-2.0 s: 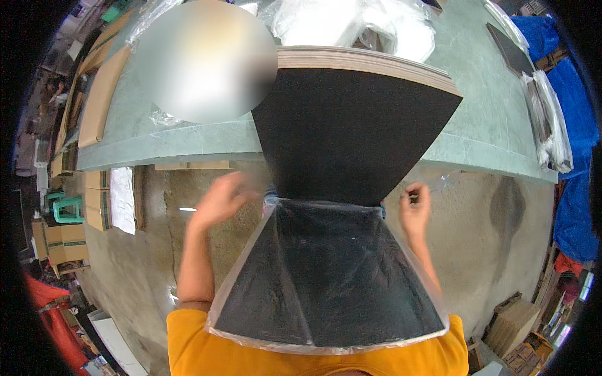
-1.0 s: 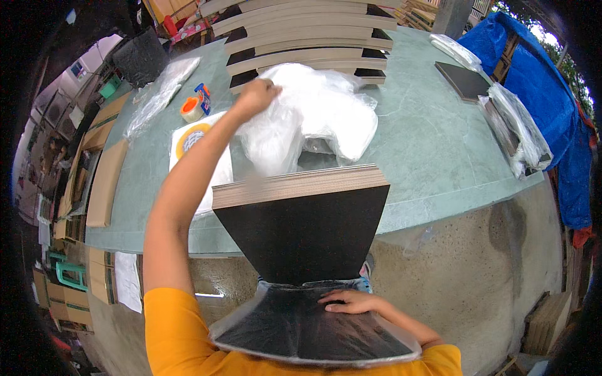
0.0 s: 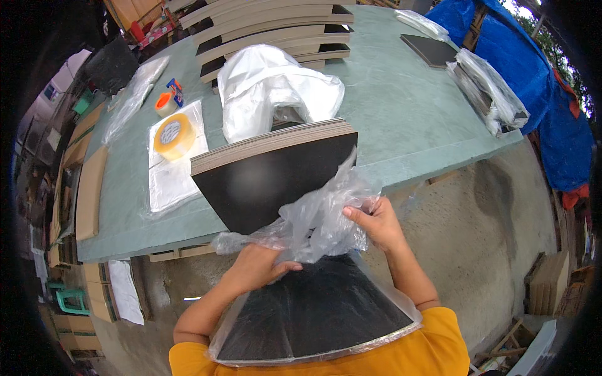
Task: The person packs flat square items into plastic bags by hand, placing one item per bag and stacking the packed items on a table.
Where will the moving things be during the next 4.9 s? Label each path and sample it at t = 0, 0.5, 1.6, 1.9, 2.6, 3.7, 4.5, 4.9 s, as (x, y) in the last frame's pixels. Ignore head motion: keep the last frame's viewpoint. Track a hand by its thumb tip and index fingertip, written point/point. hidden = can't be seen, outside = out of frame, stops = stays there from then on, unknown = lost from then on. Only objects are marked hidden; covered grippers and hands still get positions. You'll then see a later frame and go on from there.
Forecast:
clear plastic bag: (315, 221) (273, 217) (258, 208) (296, 206) (298, 201) (322, 223) (290, 239) (247, 196)
clear plastic bag: hidden (244, 148) (172, 167) (200, 174) (198, 232) (211, 241) (213, 241) (199, 267)
left hand: (291, 265)/(287, 240) (195, 203)/(189, 190) (233, 199)/(244, 169) (277, 225)/(280, 206) (296, 241)/(283, 233) (318, 256)/(312, 232) (249, 266)/(247, 264) (160, 185)/(148, 161)
right hand: (345, 214)/(343, 210) (349, 214)/(342, 211) (302, 218)/(304, 198) (309, 197)/(305, 195) (319, 222)/(318, 211) (331, 208)/(334, 196) (362, 244)/(361, 231) (361, 180)/(345, 150)

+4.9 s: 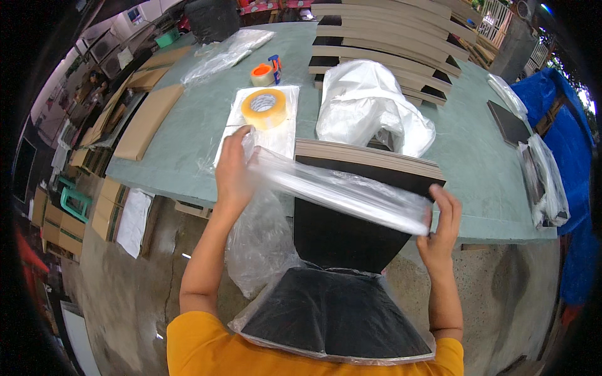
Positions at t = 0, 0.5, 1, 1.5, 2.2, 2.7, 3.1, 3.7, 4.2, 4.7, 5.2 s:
black and white board: (350, 226) (363, 233) (327, 279) (340, 317) (319, 337) (337, 320) stops
clear plastic bag: (339, 196) (372, 210) (330, 278) (339, 317) (318, 337) (337, 323) stops
clear plastic bag: (259, 240) (284, 211) (253, 229) (238, 263) (255, 261) (356, 239) (375, 230) (336, 216) (350, 234) (365, 248) (364, 231)
left hand: (253, 148)/(254, 120) (279, 185)/(300, 168) (283, 250)/(285, 248) (296, 281)/(297, 279) (315, 329)/(325, 328) (373, 242)/(377, 196) (365, 236)/(364, 204) (314, 193)/(300, 161) (319, 205)/(310, 206) (347, 228)/(337, 224) (361, 237)/(344, 238)
right hand: (429, 221)/(431, 191) (453, 243)/(456, 233) (376, 277)/(374, 278) (393, 275)/(389, 274) (386, 347)/(349, 337) (370, 245)/(374, 242) (355, 259)/(357, 240) (367, 286)/(359, 257) (374, 222)/(375, 228) (385, 211)/(367, 214) (373, 230)/(361, 227)

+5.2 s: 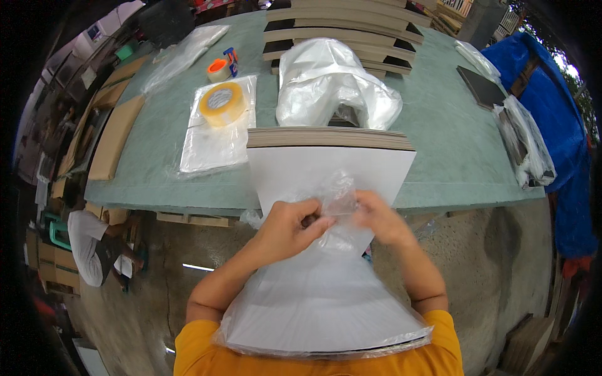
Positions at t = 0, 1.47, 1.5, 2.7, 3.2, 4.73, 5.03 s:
black and white board: (325, 183) (325, 183) (325, 183) (325, 183) (325, 183) (323, 292) (320, 289)
clear plastic bag: (334, 214) (304, 195) (298, 198) (389, 173) (355, 191) (323, 295) (320, 291)
left hand: (331, 222)/(314, 225) (222, 168)/(214, 160) (233, 183)/(221, 165) (336, 198)/(331, 172) (292, 200)/(286, 173) (270, 256)/(275, 253) (261, 296)/(277, 288)
right hand: (343, 212)/(331, 210) (363, 210)/(357, 207) (353, 214)/(347, 206) (433, 217)/(434, 209) (418, 241)/(417, 235) (371, 258)/(371, 258) (391, 274)/(374, 274)

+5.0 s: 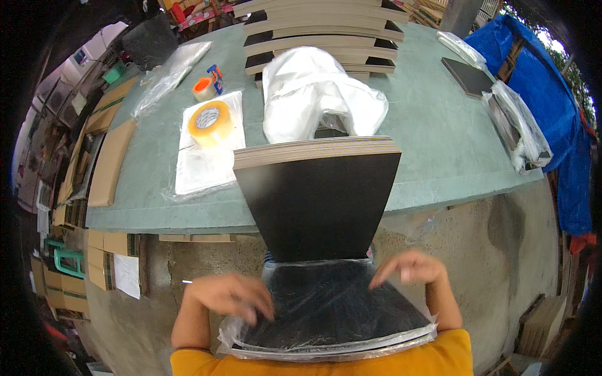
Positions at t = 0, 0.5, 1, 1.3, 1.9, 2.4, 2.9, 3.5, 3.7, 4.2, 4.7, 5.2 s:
clear plastic bag: hidden hidden (307, 92) (300, 93) (267, 22) (305, 220) (337, 246) (340, 241) (327, 245) (341, 238) stops
pile of plastic bags: (318, 94) (318, 94) (331, 98) (327, 101) (319, 99) (313, 97) (313, 97) (313, 97) (314, 96) (314, 101) (318, 93) (318, 93)
left hand: (264, 311)/(278, 302) (339, 165)/(334, 157) (331, 66)/(321, 65) (316, 58)/(312, 62) outside (323, 270)/(323, 250) (309, 217)/(314, 223) (299, 181)/(289, 176) (293, 141)/(290, 112) (320, 88)/(317, 84) (356, 255)/(365, 219) (261, 242)/(260, 239)
right hand: (390, 277)/(373, 279) (323, 287)/(310, 282) (321, 285)/(309, 279) (321, 284)/(310, 277) (324, 280)/(314, 274) (346, 240)/(343, 233) (396, 230)/(373, 200) (370, 249)/(366, 222) (361, 250)/(359, 241) (381, 249)/(373, 244) (355, 233)/(349, 225) (407, 215)/(402, 210)

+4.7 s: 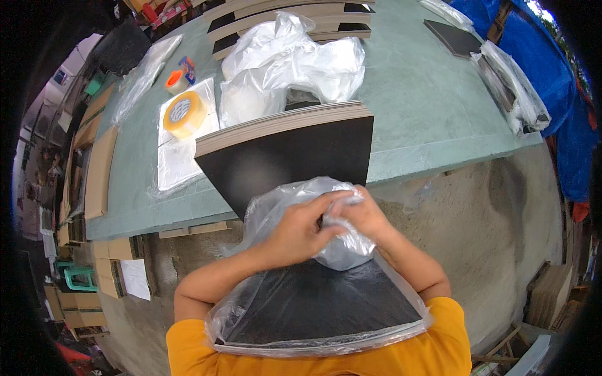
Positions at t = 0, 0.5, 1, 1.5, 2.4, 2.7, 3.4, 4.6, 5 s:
clear plastic bag: (315, 216) (319, 215) (308, 240) (307, 228) (328, 219) (312, 226) (321, 201) (306, 193) (290, 220)
clear plastic bag: hidden hidden hidden hidden hidden hidden hidden (195, 161) (213, 195)
left hand: (337, 235)/(342, 195) (243, 228)/(241, 225) (327, 241)/(313, 234) (325, 235)/(313, 224) (308, 225)/(296, 195) (317, 217)/(305, 190) (254, 216)/(247, 204) (305, 225)/(296, 218) (232, 218)/(246, 198)
right hand: (334, 210)/(329, 202) (393, 186)/(387, 181) (328, 224)/(324, 220) (334, 229)/(333, 212) (348, 197)/(351, 202) (309, 188)/(318, 196) (378, 169)/(369, 173) (324, 176)/(327, 168) (306, 231)/(311, 249)

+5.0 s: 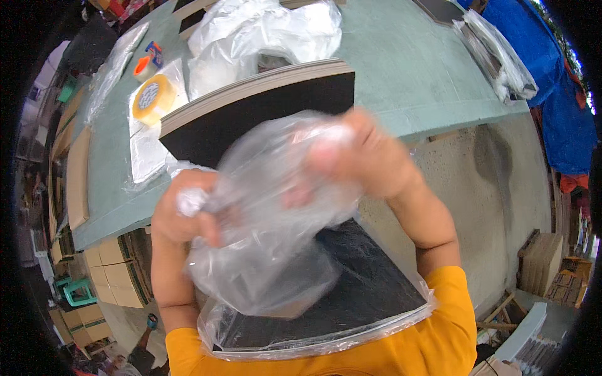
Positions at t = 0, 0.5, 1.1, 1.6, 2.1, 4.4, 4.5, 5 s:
black and white board: (263, 115) (263, 115) (263, 115) (253, 182) (303, 219) (302, 284) stops
clear plastic bag: (273, 193) (253, 235) (212, 170) (253, 162) (300, 220) (303, 288) stops
clear plastic bag: (183, 174) (144, 177) (189, 224) (203, 214) (208, 229) (257, 185) (259, 181) (284, 189)
left hand: (207, 198)/(222, 173) (211, 220)/(210, 205) (152, 185)/(139, 170) (169, 183)/(169, 151) (230, 230)/(234, 218) (223, 148)/(216, 148) (284, 193)/(265, 168) (286, 176)/(260, 154)
right hand: (293, 203)/(301, 225) (349, 260)/(353, 251) (357, 119)/(342, 100) (402, 138)/(388, 117) (355, 203)/(355, 204) (321, 202)/(312, 176) (307, 196)/(293, 143) (337, 194)/(325, 167)

